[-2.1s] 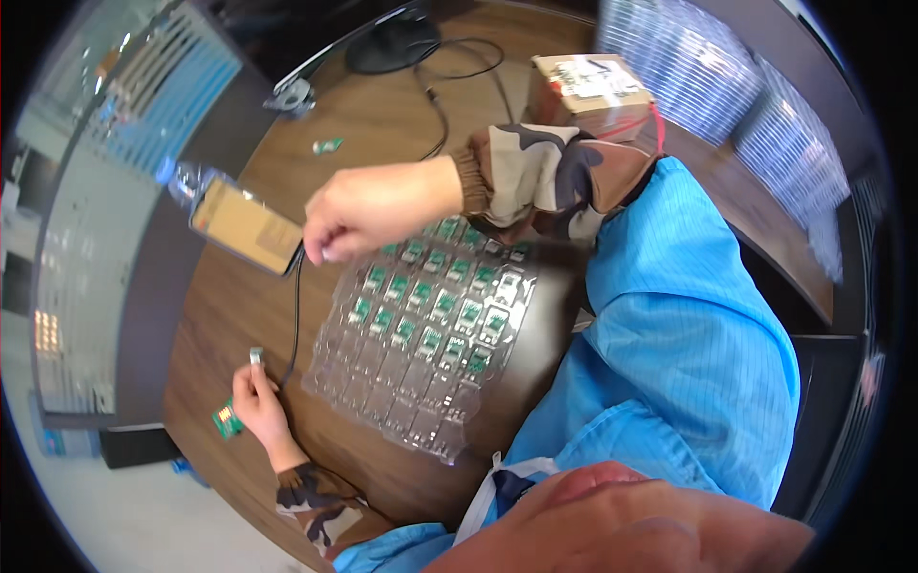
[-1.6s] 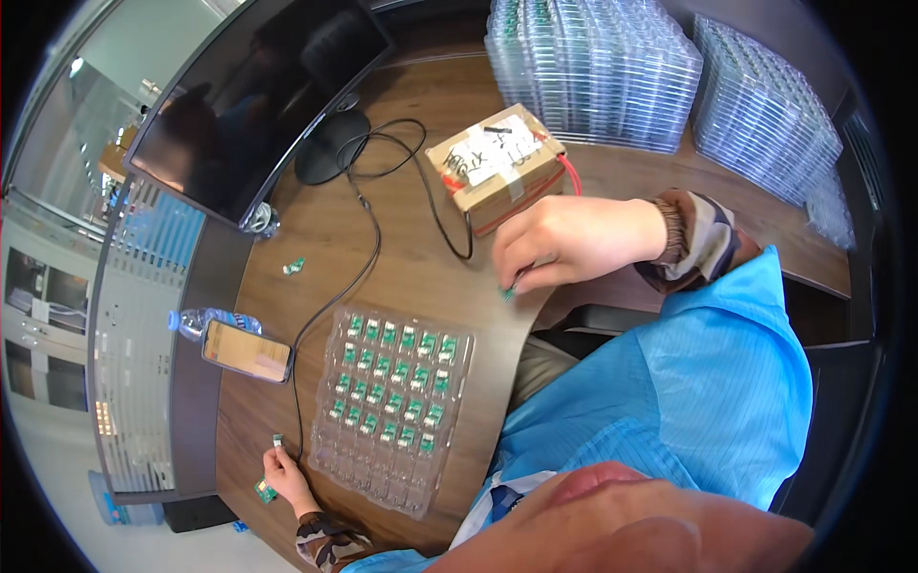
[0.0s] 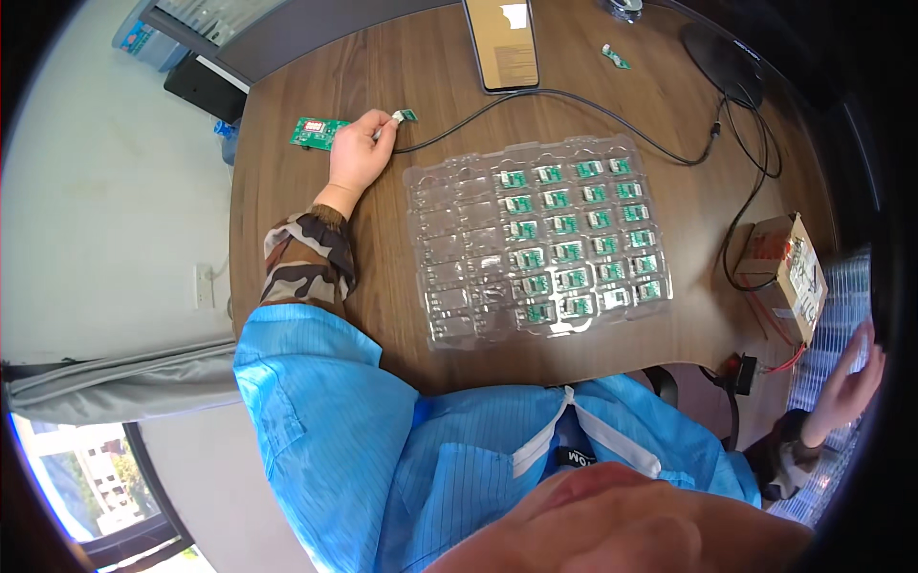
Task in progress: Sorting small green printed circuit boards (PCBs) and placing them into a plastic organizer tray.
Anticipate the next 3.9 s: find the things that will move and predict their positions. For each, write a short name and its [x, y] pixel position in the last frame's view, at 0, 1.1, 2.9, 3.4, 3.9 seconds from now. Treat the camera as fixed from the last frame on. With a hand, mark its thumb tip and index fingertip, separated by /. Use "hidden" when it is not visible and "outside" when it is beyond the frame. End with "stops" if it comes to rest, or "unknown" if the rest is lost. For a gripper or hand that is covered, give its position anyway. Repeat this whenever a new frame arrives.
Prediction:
small green PCB: [407, 115] [422, 108] [471, 110] hidden hidden
white test cable connector: [397, 117] [411, 111] [461, 111] hidden hidden
left hand: [391, 126]/[388, 130] [405, 119]/[402, 122] [454, 118]/[456, 124] unknown
right hand: [852, 337]/[867, 323] [671, 244]/[670, 237] [666, 233]/[665, 243] stops

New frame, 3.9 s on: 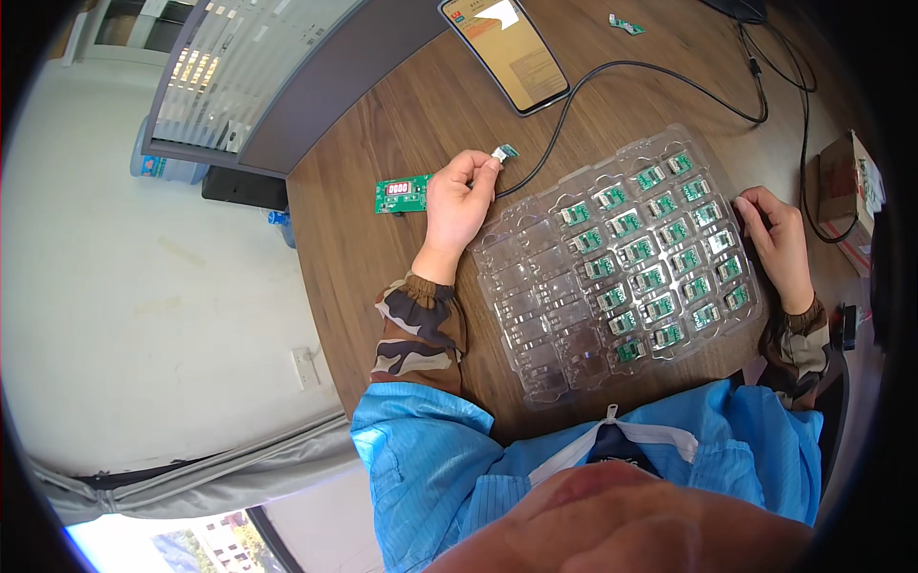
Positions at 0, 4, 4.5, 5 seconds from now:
right hand: [740, 206]/[741, 211] [854, 317]/[857, 297] stops

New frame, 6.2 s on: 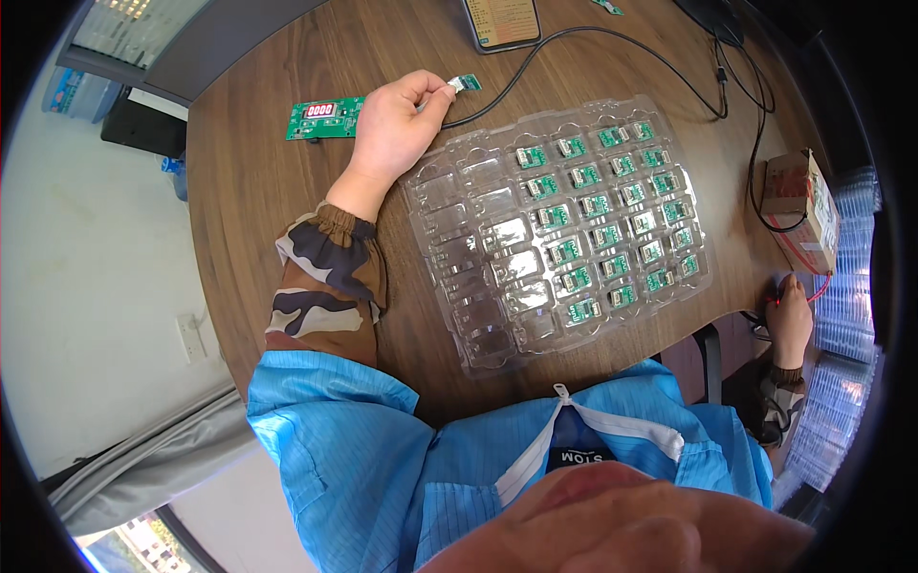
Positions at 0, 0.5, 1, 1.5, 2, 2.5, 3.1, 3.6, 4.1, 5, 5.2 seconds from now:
small green PCB: [468, 83] [468, 83] [468, 83] [470, 83] [481, 77] [492, 70] [607, 75] stops
small green PCB: [529, 158] [529, 158] [529, 158] [529, 158] [529, 158] [529, 158] [529, 158] [514, 108] [467, 62] [458, 59] [455, 61]
white test cable connector: [455, 86] [455, 86] [455, 86] [457, 86] [466, 82] [478, 74] [462, 79] [463, 83] [460, 72] [453, 64] [452, 65]
left hand: [444, 96]/[442, 106] [444, 95]/[442, 106] [445, 95]/[443, 106] [446, 96]/[444, 106] [455, 89]/[454, 99] [460, 85]/[458, 97] [459, 81]/[451, 96] [455, 89]/[451, 104] [453, 83]/[452, 95] [446, 78]/[448, 90] [444, 78]/[445, 90]
right hand: [783, 303]/[785, 290] [783, 302]/[786, 290] [784, 302]/[787, 290] [784, 303]/[786, 291] [792, 294]/[795, 280] [505, 80]/[496, 57] [557, 122]/[549, 109] [526, 113]/[519, 103] [482, 67]/[472, 59] [475, 63]/[471, 57] [468, 65]/[464, 60]

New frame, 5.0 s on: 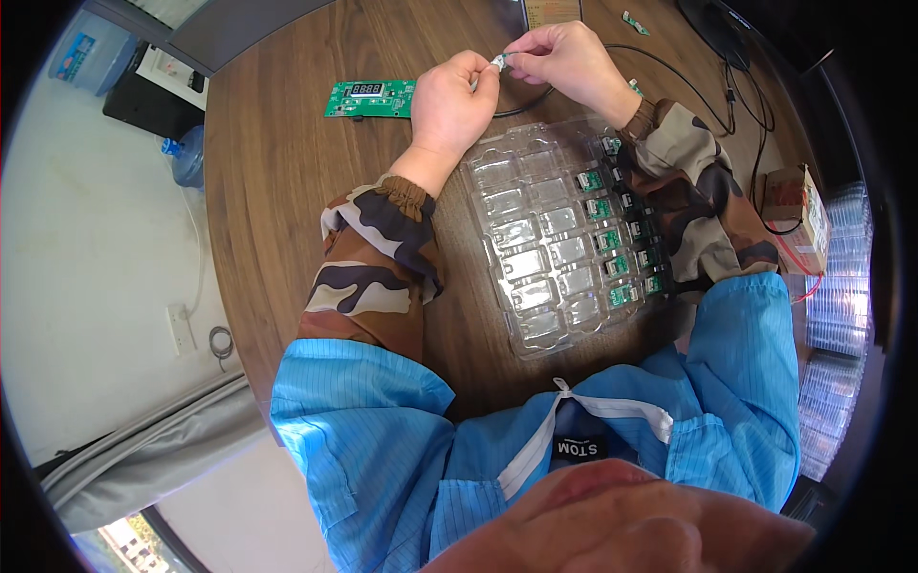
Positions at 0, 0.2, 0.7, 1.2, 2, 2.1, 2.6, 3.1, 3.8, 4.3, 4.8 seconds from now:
white test cable connector: [496, 63] [495, 64] [495, 68] [484, 71] [487, 74] [487, 73] [488, 74] [488, 72] [484, 75] [491, 81] [489, 84]
left hand: [489, 75]/[488, 87] [487, 75]/[485, 87] [492, 78]/[486, 89] [480, 81]/[476, 91] [479, 85]/[478, 94] [480, 84]/[478, 94] [481, 84]/[477, 95] [482, 82]/[478, 93] [478, 85]/[475, 97] [483, 93]/[479, 102] [480, 94]/[477, 103]
right hand: [517, 65]/[511, 59] [510, 66]/[505, 61] [577, 84]/[575, 59] [776, 309]/[782, 292] [777, 312]/[779, 299] [777, 312]/[779, 299] [777, 312]/[779, 298] [774, 308]/[778, 291] [783, 237]/[786, 230] [582, 8]/outside [589, 2]/outside

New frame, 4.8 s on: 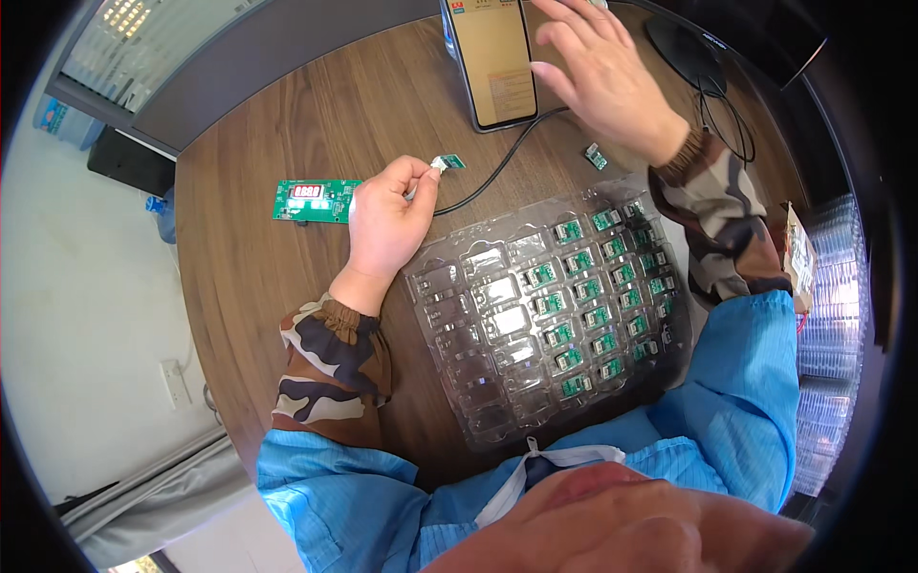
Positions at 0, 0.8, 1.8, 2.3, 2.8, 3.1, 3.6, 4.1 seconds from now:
right hand: [538, 61]/[546, 36] [625, 176]/[624, 171] [613, 181]/[615, 179] unknown

